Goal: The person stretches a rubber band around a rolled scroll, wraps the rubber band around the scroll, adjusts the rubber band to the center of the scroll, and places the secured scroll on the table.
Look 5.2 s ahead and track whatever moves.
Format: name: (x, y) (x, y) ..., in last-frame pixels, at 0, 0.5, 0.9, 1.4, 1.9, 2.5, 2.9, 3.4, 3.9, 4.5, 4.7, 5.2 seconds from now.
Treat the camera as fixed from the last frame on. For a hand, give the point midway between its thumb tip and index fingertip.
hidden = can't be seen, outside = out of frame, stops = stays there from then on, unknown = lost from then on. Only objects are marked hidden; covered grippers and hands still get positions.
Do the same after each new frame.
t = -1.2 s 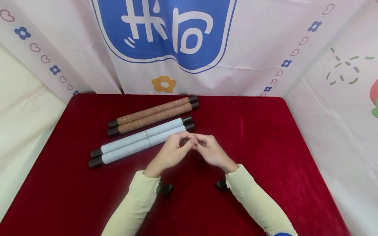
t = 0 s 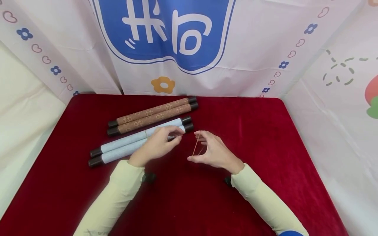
brown patterned rolled scroll: (154, 116) (154, 116) (153, 115) (153, 115) (152, 114) (147, 119) (148, 129) (151, 142) (155, 150) (157, 154) (157, 153) (161, 154)
thin tan rubber band: (196, 146) (200, 145) (201, 145) (201, 145) (204, 145) (207, 140) (212, 133) (212, 131) (208, 133) (206, 141) (206, 138) (203, 138)
left hand: (177, 136) (154, 117) (149, 114) (152, 119) (152, 116) (147, 118) (148, 128) (149, 141) (154, 149) (156, 153) (156, 153) (159, 154)
right hand: (187, 146) (191, 146) (192, 145) (192, 145) (195, 145) (198, 140) (201, 131) (200, 130) (195, 134) (195, 142) (197, 135) (190, 146)

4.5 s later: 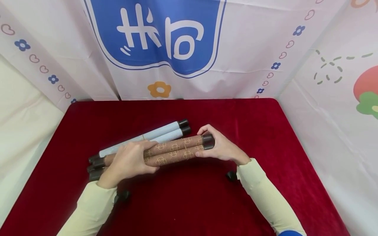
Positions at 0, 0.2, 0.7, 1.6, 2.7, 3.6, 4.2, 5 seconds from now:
brown patterned rolled scroll: (154, 157) (154, 156) (158, 157) (159, 156) (167, 160) (167, 158) (154, 125) (173, 125)
thin tan rubber band: (203, 142) (202, 140) (200, 139) (196, 138) (197, 142) (189, 134) (185, 130) (192, 127)
left hand: (153, 156) (153, 156) (157, 157) (160, 159) (165, 162) (193, 145) (170, 116) (185, 108)
right hand: (192, 144) (193, 137) (186, 147) (198, 146) (191, 139) (191, 140) (188, 153) (180, 151)

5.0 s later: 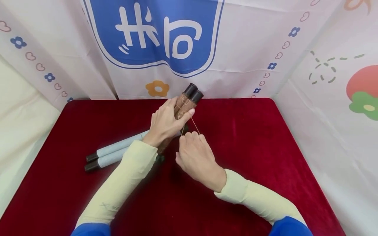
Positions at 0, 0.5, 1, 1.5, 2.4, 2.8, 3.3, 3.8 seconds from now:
brown patterned rolled scroll: (171, 124) (167, 128) (173, 152) (174, 152) (172, 161) stops
thin tan rubber band: (190, 125) (195, 120) (204, 129) (204, 136) (204, 143) (199, 146) (194, 148) (194, 148)
left hand: (183, 106) (171, 104) (190, 132) (191, 130) (209, 143) (196, 150) (199, 149) (202, 148)
right hand: (178, 149) (205, 131) (217, 138) (210, 132) (211, 126) stops

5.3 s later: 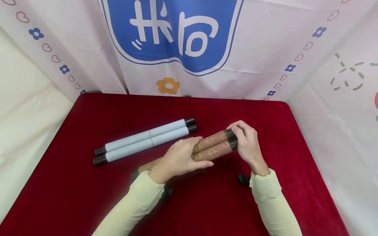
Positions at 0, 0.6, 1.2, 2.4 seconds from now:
brown patterned rolled scroll: (183, 159) (183, 159) (169, 144) (152, 117)
thin tan rubber band: (194, 153) (185, 158) (173, 143) hidden
left hand: (201, 153) (184, 156) (171, 149) (156, 119)
right hand: (225, 127) (224, 128) (224, 137) (208, 137)

